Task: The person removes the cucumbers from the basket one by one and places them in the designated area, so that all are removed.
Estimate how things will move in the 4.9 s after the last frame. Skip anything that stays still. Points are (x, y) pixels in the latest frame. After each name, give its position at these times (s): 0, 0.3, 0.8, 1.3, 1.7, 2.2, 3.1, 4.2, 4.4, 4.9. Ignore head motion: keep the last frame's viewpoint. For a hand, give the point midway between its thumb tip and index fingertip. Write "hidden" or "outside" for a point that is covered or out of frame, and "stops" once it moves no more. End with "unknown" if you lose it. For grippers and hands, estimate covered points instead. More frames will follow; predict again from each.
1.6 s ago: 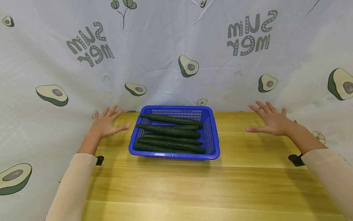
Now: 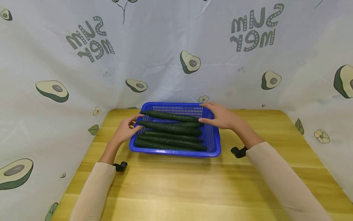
long dark green cucumber: (172, 117) (172, 117) (172, 117) (172, 117) (173, 118) (174, 118) (174, 117) (190, 107) (199, 109) (226, 111)
right hand: (207, 113) (198, 113) (192, 117) (189, 119) (188, 120) (187, 121) (188, 119) (211, 109) (220, 111) (248, 114)

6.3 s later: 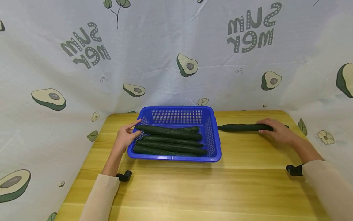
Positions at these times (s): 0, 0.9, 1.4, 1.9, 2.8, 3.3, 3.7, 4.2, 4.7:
long dark green cucumber: (168, 133) (168, 133) (168, 133) (168, 133) (168, 133) (169, 131) (170, 129) (172, 120) (183, 117)
right hand: (266, 128) (261, 129) (245, 120) (213, 114) (174, 120) (171, 133) (172, 129) (173, 121) (187, 117)

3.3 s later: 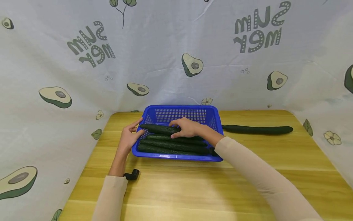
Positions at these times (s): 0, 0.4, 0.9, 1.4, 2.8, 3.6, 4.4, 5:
long dark green cucumber: (173, 131) (174, 128) (176, 120) (188, 116) (251, 122) (262, 135) (260, 137) (260, 139)
right hand: (175, 132) (176, 129) (177, 120) (192, 117) (257, 122) (265, 135) (261, 138) (259, 133)

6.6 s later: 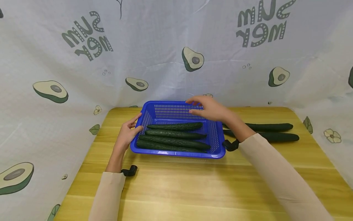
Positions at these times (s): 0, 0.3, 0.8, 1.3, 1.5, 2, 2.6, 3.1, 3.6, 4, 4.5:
curved dark green cucumber: (175, 127) (175, 127) (175, 127) (175, 127) (174, 126) (174, 126) (179, 119) (189, 112) (207, 114) (221, 115) (241, 119)
right hand: (194, 108) (185, 109) (177, 120) (176, 126) (177, 128) (178, 126) (180, 120) (192, 113) (209, 114) (222, 115) (243, 118)

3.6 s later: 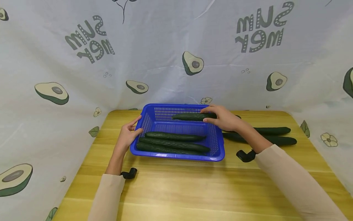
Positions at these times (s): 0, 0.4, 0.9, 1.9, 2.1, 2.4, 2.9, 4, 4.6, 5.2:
curved dark green cucumber: (207, 117) (220, 118) (240, 122) (259, 139) (259, 141) (259, 142) (258, 146) (257, 151) stops
right hand: (209, 117) (221, 118) (241, 121) (261, 139) (259, 141) (258, 144) (258, 148) (250, 138) (225, 124) (199, 128)

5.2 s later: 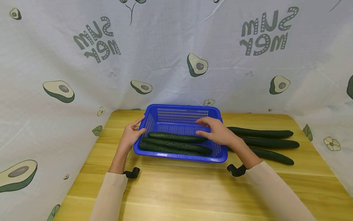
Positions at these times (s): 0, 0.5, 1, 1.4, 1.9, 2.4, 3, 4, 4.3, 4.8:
dark green cucumber: (178, 138) (178, 138) (178, 138) (178, 138) (179, 139) (180, 139) (181, 138) (184, 127) (194, 124) (210, 125)
right hand: (203, 129) (188, 131) (184, 134) (185, 136) (186, 139) (184, 140) (182, 139) (187, 128) (197, 125) (213, 126)

